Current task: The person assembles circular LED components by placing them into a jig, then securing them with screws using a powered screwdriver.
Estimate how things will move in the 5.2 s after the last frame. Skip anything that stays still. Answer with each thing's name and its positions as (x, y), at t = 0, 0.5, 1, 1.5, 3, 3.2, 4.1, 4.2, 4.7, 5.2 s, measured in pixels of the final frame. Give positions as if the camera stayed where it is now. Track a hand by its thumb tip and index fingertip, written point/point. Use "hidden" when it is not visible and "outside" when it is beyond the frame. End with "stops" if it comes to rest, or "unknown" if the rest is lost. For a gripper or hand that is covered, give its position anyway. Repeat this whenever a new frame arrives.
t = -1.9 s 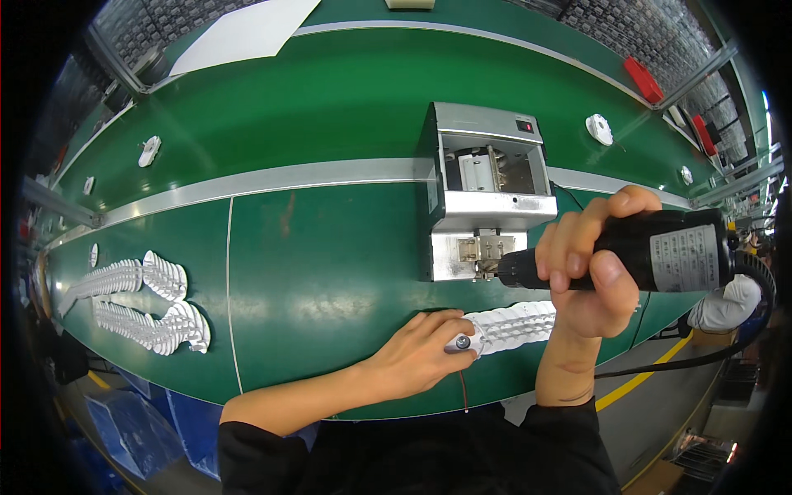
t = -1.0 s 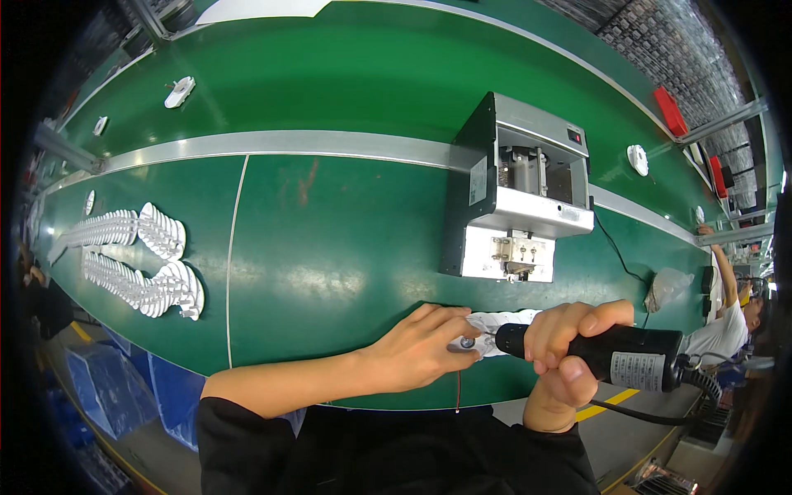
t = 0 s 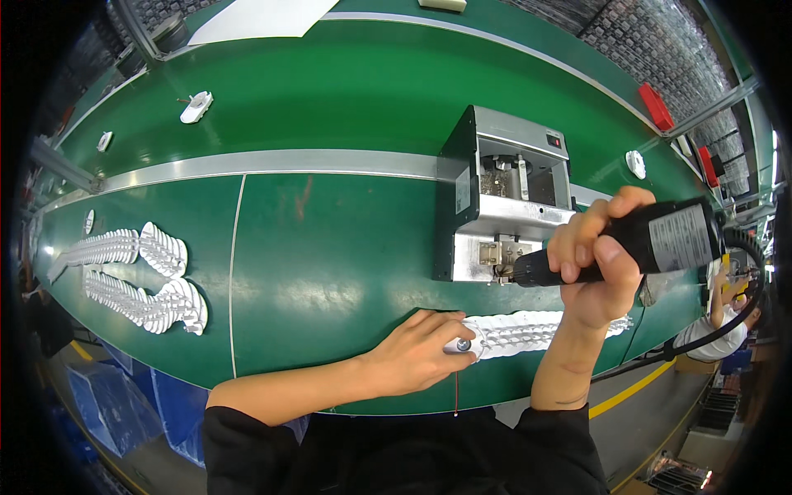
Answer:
black electric screwdriver: (625, 245) (591, 371) (570, 397) (623, 376) (634, 376) (638, 375) (644, 360) (642, 334) (631, 257) (609, 339)
round white LED component with wire: (463, 343) (460, 342) (460, 342) (453, 352) (481, 101) stops
round white LED component with wire: (196, 106) (196, 106) (196, 106) (196, 106) (396, 310) (422, 321) (483, 340) (480, 341) (468, 342) (467, 343)
left hand: (453, 367)/(472, 357) (458, 367)/(472, 358) (453, 373)/(472, 359) (436, 373)/(472, 351) (341, 294)/(351, 277) (388, 346)/(401, 332) (456, 369)/(478, 359) (456, 367)/(477, 358) (455, 366)/(469, 359) (455, 366)/(468, 359)
right hand: (610, 246)/(622, 197) (567, 393)/(594, 347) (525, 412)/(559, 379) (609, 412)/(642, 362) (584, 402)/(617, 360) (590, 404)/(620, 363) (604, 395)/(640, 345) (623, 358)/(654, 294) (615, 252)/(629, 196) (590, 354)/(616, 304)

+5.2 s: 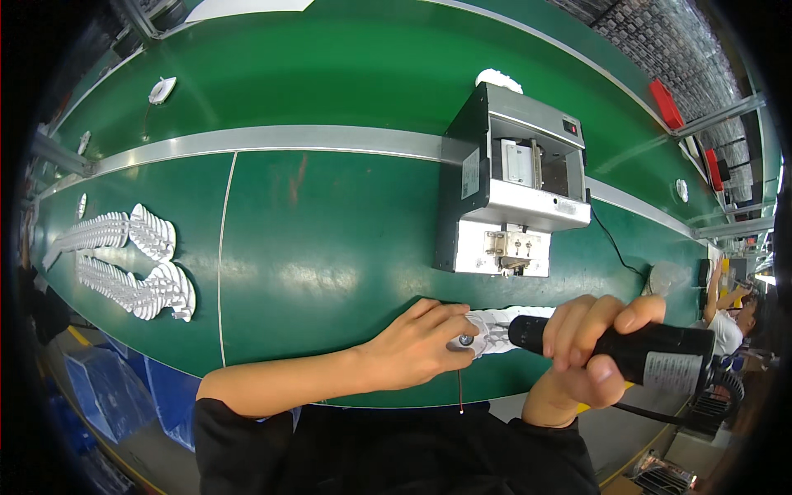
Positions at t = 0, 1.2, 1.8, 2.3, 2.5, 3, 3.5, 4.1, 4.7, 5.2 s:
black electric screwdriver: (621, 349) (656, 339) (614, 363) (589, 392) (579, 406) (583, 402) (652, 354) (645, 362) (639, 371) (638, 376)
round white LED component with wire: (467, 338) (465, 339) (465, 337) (465, 338) (466, 337) (466, 340) (455, 348) (520, 92) stops
round white LED component with wire: (162, 90) (162, 90) (162, 90) (162, 90) (162, 90) (162, 90) (162, 90) (162, 90) (260, 119) (382, 269)
left hand: (452, 359)/(467, 353) (452, 359)/(466, 353) (452, 359)/(466, 353) (456, 361)/(468, 356) (458, 362)/(467, 356) (455, 365)/(469, 357) (411, 355)/(441, 345) (254, 90)/(238, 82) (246, 153)/(234, 157) (310, 273)/(309, 242)
right hand: (601, 365)/(630, 311) (645, 353)/(685, 281) (588, 384)/(627, 330) (543, 408)/(584, 367) (528, 418)/(570, 386) (538, 416)/(579, 377) (639, 376)/(671, 322) (608, 377)/(636, 328) (591, 381)/(630, 340) (583, 388)/(629, 347)

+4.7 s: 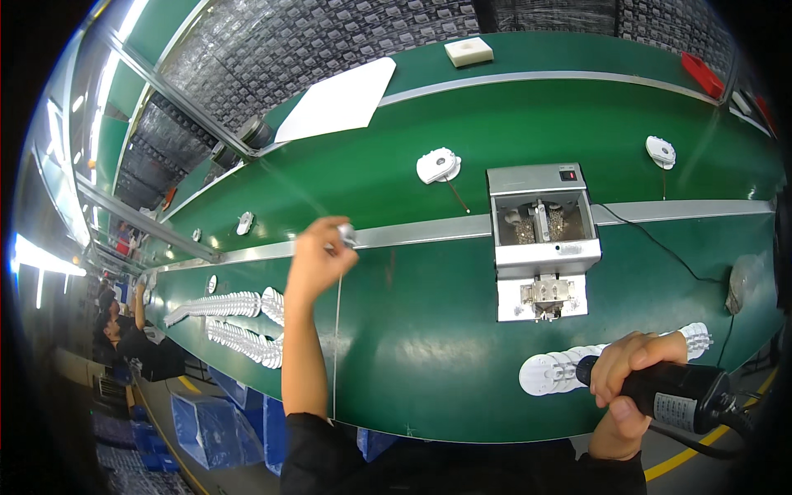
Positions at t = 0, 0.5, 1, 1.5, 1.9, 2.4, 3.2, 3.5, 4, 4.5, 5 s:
black electric screwdriver: (658, 389) (656, 393) (662, 391) (657, 384) (648, 350) (617, 263) (585, 362) (582, 374) (609, 286) (579, 367) (559, 398)
round white LED component with wire: (344, 235) (408, 313) (533, 372) (541, 372) (537, 372) (515, 375) (513, 372) (512, 372) (506, 372) stops
left hand: (348, 251)/(341, 254) (402, 334)/(398, 311) (517, 399)/(533, 392) (524, 401)/(545, 392) (531, 397)/(542, 392) (515, 398)/(526, 392) (513, 397)/(525, 392) (513, 396)/(526, 391) (513, 397)/(523, 389) stops
right hand: (607, 403)/(642, 356) (598, 409)/(638, 363) (603, 410)/(642, 363) (600, 406)/(638, 358) (612, 373)/(647, 300) (568, 278)/(591, 229) (543, 379)/(570, 339) (533, 390)/(553, 355) (592, 289)/(617, 226) (554, 386)/(592, 336) (526, 414)/(553, 381)

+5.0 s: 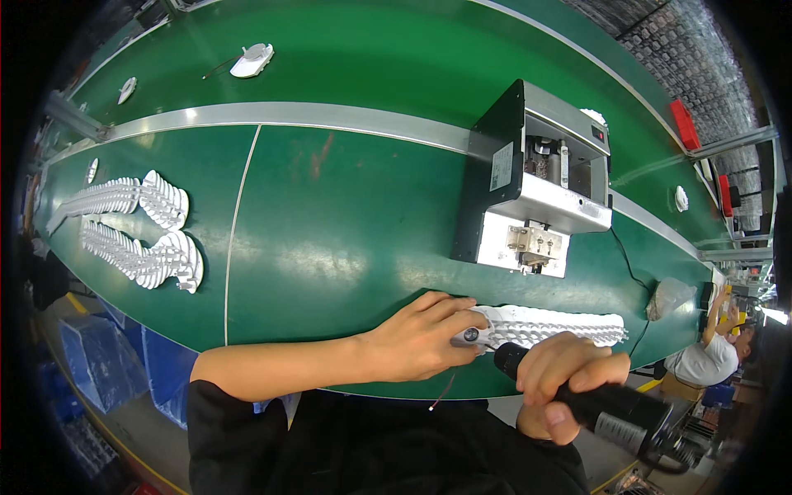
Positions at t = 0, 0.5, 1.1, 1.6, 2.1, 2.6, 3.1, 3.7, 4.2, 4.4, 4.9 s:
black electric screwdriver: (588, 398) (600, 404) (614, 385) (595, 388) (579, 386) (570, 383) (587, 369) (579, 210) (526, 334) (516, 332) (508, 330)
round white LED component with wire: (471, 333) (468, 330) (418, 65) stops
round white LED component with wire: (251, 61) (251, 61) (281, 54) (303, 147) (318, 251) (412, 312) (427, 314) (413, 313) (403, 311) stops
left hand: (453, 360)/(472, 352) (445, 362)/(474, 347) (297, 86)/(277, 56) (279, 132)/(278, 143) (305, 279)/(317, 262) (392, 341)/(419, 335) (404, 346)/(427, 337) unknown
right hand: (539, 410)/(583, 378) (562, 431)/(604, 393) (568, 405)/(613, 363) (534, 403)/(581, 358) (503, 394)/(557, 351) (499, 394)/(549, 352) (519, 388)/(580, 331) (516, 203)/(556, 151) (475, 345)/(518, 293) (447, 336)/(491, 291) (451, 347)/(488, 294)

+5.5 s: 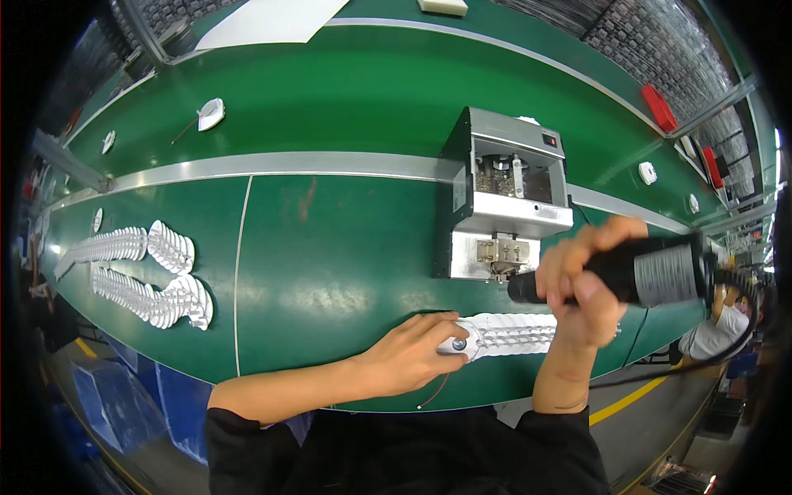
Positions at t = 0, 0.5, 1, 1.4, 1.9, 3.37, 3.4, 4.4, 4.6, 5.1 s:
black electric screwdriver: (615, 276) (576, 364) (569, 396) (622, 366) (631, 368) (628, 380) (628, 381) (624, 381) (628, 383) (634, 380)
round white LED component with wire: (459, 342) (463, 343) (464, 343) (460, 346) (568, 141) stops
round white LED component with wire: (210, 114) (210, 114) (210, 114) (210, 114) (210, 114) hidden hidden (343, 342) (367, 353) (466, 346)
left hand: (450, 366)/(463, 358) (447, 368)/(465, 359) (448, 370)/(467, 360) (442, 374)/(468, 352) (341, 187)/(329, 138) (290, 189)/(347, 137) (295, 209)/(357, 161) (311, 369)/(317, 364) (333, 375)/(335, 372) (444, 370)/(457, 363)
right hand: (583, 282)/(609, 234) (533, 388)/(566, 344) (508, 403)/(537, 374) (605, 397)/(634, 352) (591, 393)/(624, 361) (574, 398)/(603, 362) (569, 398)/(602, 364) (566, 401)/(599, 366) (571, 401)/(604, 368) (581, 397)/(614, 364)

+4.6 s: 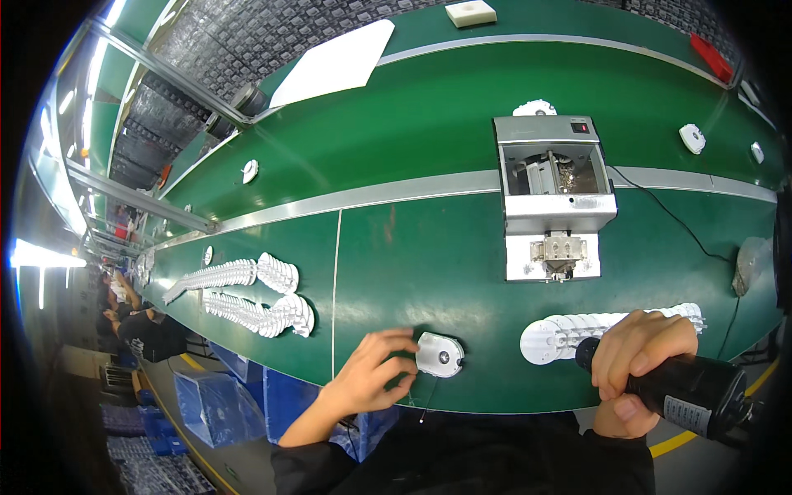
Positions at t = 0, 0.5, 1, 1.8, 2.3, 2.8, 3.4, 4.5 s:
black electric screwdriver: (668, 384) (674, 380) (673, 375) (671, 332) (637, 202) (607, 335) (591, 352) (604, 362)
round white LED component with wire: (439, 355) (524, 347) (538, 342) (519, 345) stops
left hand: (411, 377)/(412, 373) (514, 374)/(526, 367) (521, 373)/(541, 363) (518, 372)/(523, 365) stops
right hand: (604, 402)/(637, 363) (614, 397)/(647, 358) (617, 397)/(647, 364) (626, 358)/(665, 287) (588, 218)/(603, 166) (563, 359)/(599, 300) (532, 366)/(550, 324) (570, 383)/(608, 332)

